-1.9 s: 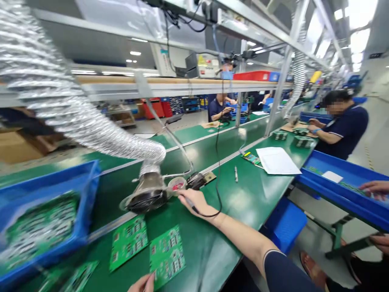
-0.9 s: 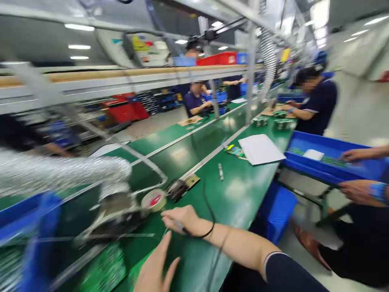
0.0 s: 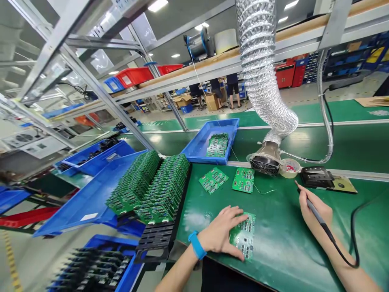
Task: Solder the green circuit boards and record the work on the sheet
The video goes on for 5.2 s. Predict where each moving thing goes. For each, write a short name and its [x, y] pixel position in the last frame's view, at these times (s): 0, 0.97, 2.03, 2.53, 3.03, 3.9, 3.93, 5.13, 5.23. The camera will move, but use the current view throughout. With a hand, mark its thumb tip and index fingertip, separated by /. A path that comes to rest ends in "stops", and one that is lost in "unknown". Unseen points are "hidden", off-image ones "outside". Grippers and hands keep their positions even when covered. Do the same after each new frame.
soldering iron: [314, 210] [314, 214] hidden [309, 213] [330, 230] [322, 252] [319, 251] [305, 238] [305, 238]
green circuit board: [243, 235] [235, 213] hidden [261, 230] [267, 232] [257, 226] stops
solder wire: [234, 154] [234, 154] hidden hidden [237, 157] [231, 194] [231, 194] [238, 187] [237, 187]
left hand: [248, 265]/[250, 217] [238, 222]/[237, 203] unknown

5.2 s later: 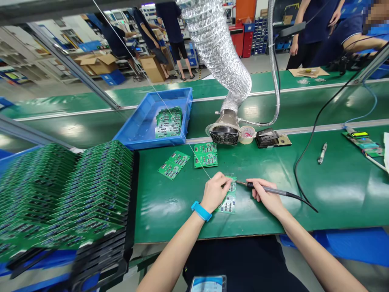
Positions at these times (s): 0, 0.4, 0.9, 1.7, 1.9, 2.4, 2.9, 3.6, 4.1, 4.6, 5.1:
soldering iron: [263, 188] [264, 189] [264, 188] [255, 203] [253, 202] [253, 205] [252, 206] [253, 211] [253, 212] [253, 212] [261, 216]
solder wire: [199, 163] [199, 163] [192, 161] [189, 167] [189, 168] [189, 170] [191, 170] [191, 170] [190, 171] [159, 190] [189, 186]
left hand: [230, 180]/[233, 182] [231, 181]/[233, 183] [225, 178]/[228, 179] [225, 186]/[224, 190] [225, 187]/[224, 190] [222, 187]/[223, 190] [225, 189]/[226, 192] [223, 191]/[224, 193] [222, 189]/[223, 192] [203, 213]/[201, 217] [222, 208]/[225, 207]
right hand: [252, 181]/[246, 182] [253, 180]/[246, 182] [253, 180]/[246, 182] [246, 194]/[240, 191] [245, 193]/[238, 191] [244, 195]/[238, 191] [244, 196]/[237, 194] [244, 200]/[236, 196] [243, 201]/[234, 197] [244, 201]/[236, 198] [253, 204]/[245, 202]

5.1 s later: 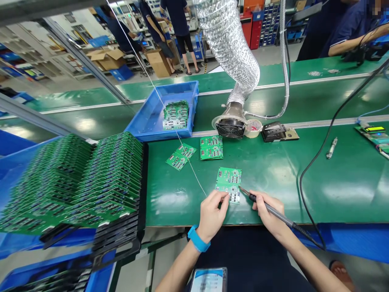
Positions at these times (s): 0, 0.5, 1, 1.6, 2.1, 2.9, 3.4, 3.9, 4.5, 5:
soldering iron: [266, 206] [265, 208] [265, 208] [267, 207] [270, 209] [267, 207] [270, 207] [276, 211] [275, 206] [272, 205]
right hand: [258, 195]/[250, 193] [257, 198]/[248, 196] [257, 198]/[249, 196] [258, 196]/[250, 194] [262, 197]/[254, 196] [258, 196]/[249, 197] [263, 196]/[254, 196] [269, 199]/[259, 199] [268, 195]/[259, 194] [264, 193]/[256, 191]

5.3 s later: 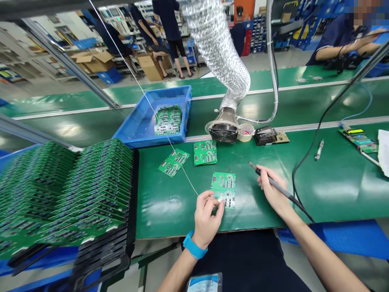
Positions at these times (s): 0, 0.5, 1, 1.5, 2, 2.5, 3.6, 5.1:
soldering iron: [271, 181] [268, 159] [258, 229] [253, 226] stops
solder wire: [188, 178] [182, 193] [187, 184] stops
left hand: [220, 201]/[219, 206] [213, 212]/[213, 215] [219, 206]/[221, 208] stops
right hand: [263, 171]/[257, 167] [256, 148]/[253, 143] [250, 220]/[241, 214] [245, 214]/[236, 209] [245, 213]/[237, 208] [245, 213]/[237, 208] [246, 214]/[238, 210] [247, 215]/[238, 212]

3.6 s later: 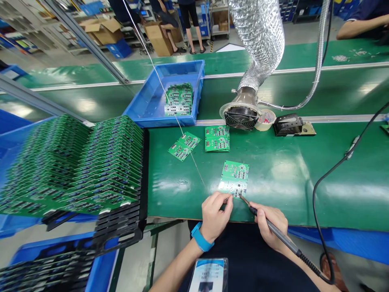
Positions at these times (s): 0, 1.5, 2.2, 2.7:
soldering iron: [269, 224] [270, 225] [274, 222] [286, 151]
solder wire: [198, 172] [198, 172] [195, 169] [178, 151]
left hand: [230, 198]/[232, 200] [228, 198]/[230, 200] [223, 192]/[225, 196] [233, 177]/[236, 159]
right hand: [260, 210]/[251, 205] [261, 212]/[251, 207] [267, 209]/[256, 204] [278, 137]/[275, 128]

